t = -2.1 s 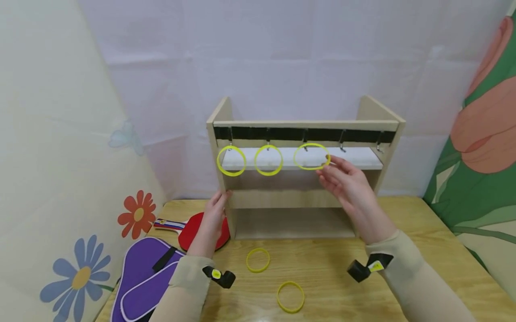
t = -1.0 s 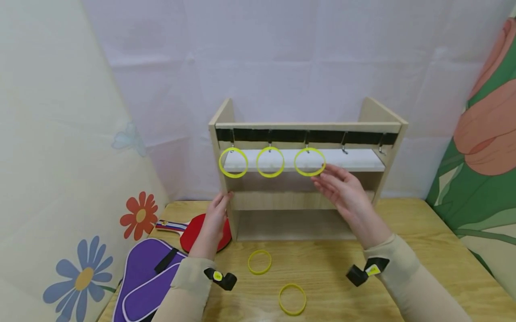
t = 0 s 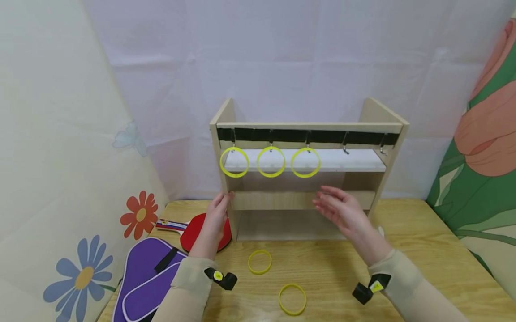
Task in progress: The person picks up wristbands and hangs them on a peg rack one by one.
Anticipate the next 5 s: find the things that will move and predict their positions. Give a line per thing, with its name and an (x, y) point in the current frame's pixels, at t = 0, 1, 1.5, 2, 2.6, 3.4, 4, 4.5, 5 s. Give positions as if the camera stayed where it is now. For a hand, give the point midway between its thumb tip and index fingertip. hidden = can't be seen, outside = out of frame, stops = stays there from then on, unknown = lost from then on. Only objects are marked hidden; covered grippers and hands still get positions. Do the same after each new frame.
yellow wristband: (293, 300) (293, 300) (293, 300) (293, 300) (293, 300) (293, 299) (294, 301) (298, 288) (307, 264)
right hand: (303, 191) (294, 238) (287, 255) (284, 266) (282, 277) (280, 284) (283, 282) (288, 274) (297, 256)

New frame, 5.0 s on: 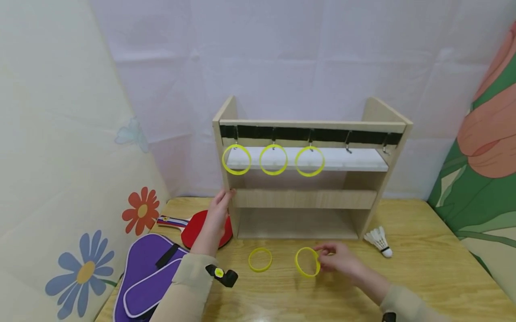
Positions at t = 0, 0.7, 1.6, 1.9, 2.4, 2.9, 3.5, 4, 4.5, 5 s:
yellow wristband: (307, 262) (324, 236) (342, 199) (349, 185) (354, 164) (352, 159) (350, 162) (346, 162) stops
right hand: (298, 254) (316, 230) (337, 198) (342, 185) (347, 166) (344, 162) (339, 166) (335, 168) (333, 176) (310, 196)

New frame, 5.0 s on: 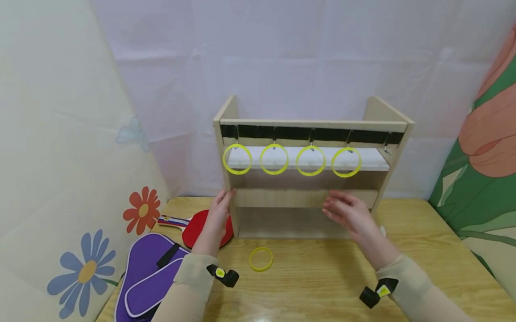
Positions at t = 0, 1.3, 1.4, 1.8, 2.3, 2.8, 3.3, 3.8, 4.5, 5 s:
yellow wristband: (261, 259) (261, 259) (261, 259) (261, 259) (261, 259) (261, 259) (261, 259) (262, 257) (269, 257) (289, 240)
right hand: (311, 196) (269, 235) (266, 238) (264, 244) (261, 247) (256, 251) (253, 251) (255, 254) (264, 251) (283, 237)

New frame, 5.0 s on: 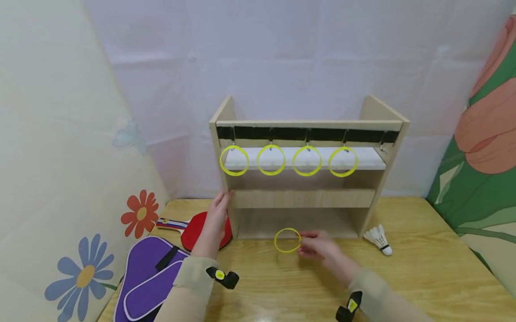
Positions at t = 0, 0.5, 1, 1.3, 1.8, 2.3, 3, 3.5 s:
yellow wristband: (288, 241) (304, 222) (317, 208) (331, 197) (359, 178) (382, 160) stops
right hand: (282, 238) (297, 221) (312, 207) (327, 198) (354, 181) (378, 165) (374, 166) (369, 167)

